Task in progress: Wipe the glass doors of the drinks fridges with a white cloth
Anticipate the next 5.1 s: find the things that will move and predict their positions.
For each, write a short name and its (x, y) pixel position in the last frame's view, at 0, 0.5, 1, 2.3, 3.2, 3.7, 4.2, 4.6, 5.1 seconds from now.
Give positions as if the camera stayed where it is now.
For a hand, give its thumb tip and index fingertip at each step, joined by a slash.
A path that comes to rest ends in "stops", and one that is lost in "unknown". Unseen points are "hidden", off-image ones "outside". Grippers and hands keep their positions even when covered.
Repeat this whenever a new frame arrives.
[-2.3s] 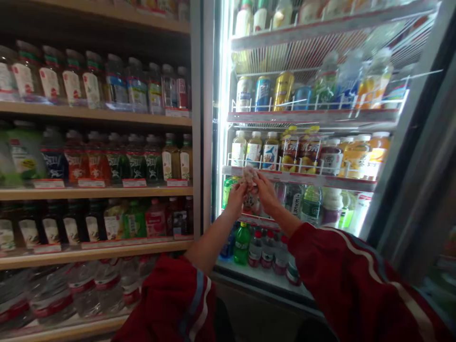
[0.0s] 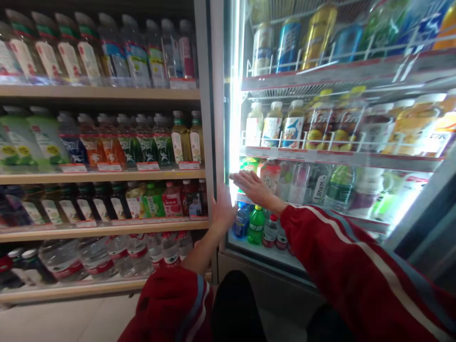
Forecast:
white cloth: (239, 179) (234, 198) (240, 196) (278, 193) (314, 196) (333, 198) (359, 201) (398, 207) (397, 182)
left hand: (234, 203)/(229, 187) (226, 212)/(222, 196) (232, 213)/(229, 196) (267, 210)/(267, 192) (292, 213)/(295, 194) (305, 213)/(309, 193) (312, 213)/(320, 193) (314, 212)/(324, 193) (301, 203)/(308, 184)
right hand: (244, 188)/(232, 182) (239, 205)/(229, 200) (245, 203)/(234, 197) (287, 207)/(275, 196) (317, 211)/(307, 196) (335, 211)/(329, 195) (357, 218)/(356, 201) (390, 224)/(394, 206) (383, 197)/(393, 179)

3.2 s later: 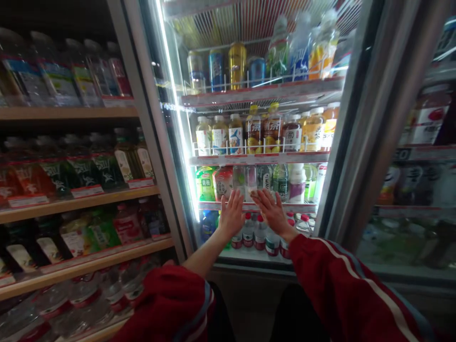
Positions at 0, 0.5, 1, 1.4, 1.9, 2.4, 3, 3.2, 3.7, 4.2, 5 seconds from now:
white cloth: (256, 195) (269, 194) (287, 193) (311, 193) (305, 175) (266, 176) (220, 188) (214, 180) (203, 160) (227, 148) (212, 128)
left hand: (243, 214)/(243, 196) (252, 212)/(252, 193) (257, 210)/(259, 192) (258, 209)/(262, 191) (248, 203)/(249, 185) (228, 203)/(226, 185) (228, 193)/(222, 190) (220, 184)/(212, 179) (200, 162)/(193, 156) (226, 162)/(228, 148) (220, 138)/(220, 124)
right hand: (262, 207)/(251, 196) (273, 204)/(266, 192) (289, 207)/(285, 193) (309, 207)/(309, 192) (300, 187)/(302, 172) (266, 185)/(261, 170) (227, 196)/(227, 191) (221, 187)/(222, 181) (208, 158)/(206, 153) (244, 152)/(237, 143) (261, 142)/(260, 125)

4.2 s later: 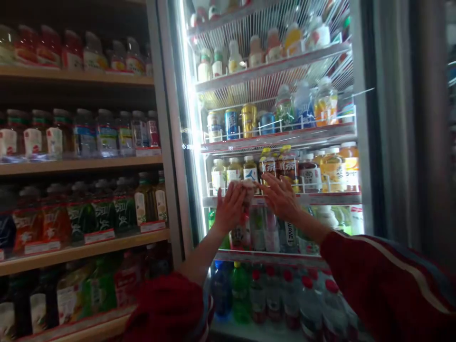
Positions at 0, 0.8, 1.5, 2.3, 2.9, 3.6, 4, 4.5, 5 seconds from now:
white cloth: (246, 189) (231, 171) (216, 159) (244, 176) (247, 179) (218, 165) (263, 167) (273, 164) (287, 166)
left hand: (245, 204)/(247, 189) (239, 180)/(238, 167) (218, 159)/(222, 154) (254, 194)/(250, 176) (251, 191)/(258, 179) (223, 173)/(224, 160) (264, 178)/(273, 166) (275, 178)/(283, 165) (290, 181)/(298, 167)
right hand: (264, 194)/(256, 185) (282, 185)/(281, 168) (282, 185)/(277, 173) (270, 177)/(263, 165) (282, 185)/(275, 175) (292, 184)/(285, 170) (296, 187)/(291, 169) (314, 188)/(311, 169) (324, 188)/(320, 169)

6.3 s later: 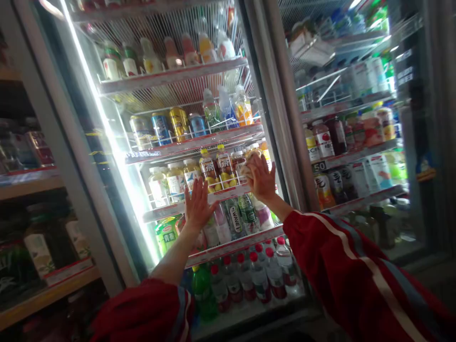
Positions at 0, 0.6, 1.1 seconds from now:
white cloth: (250, 163) (260, 170) (256, 179)
right hand: (247, 176)/(246, 165) (257, 180)/(254, 170) (252, 189)/(249, 179)

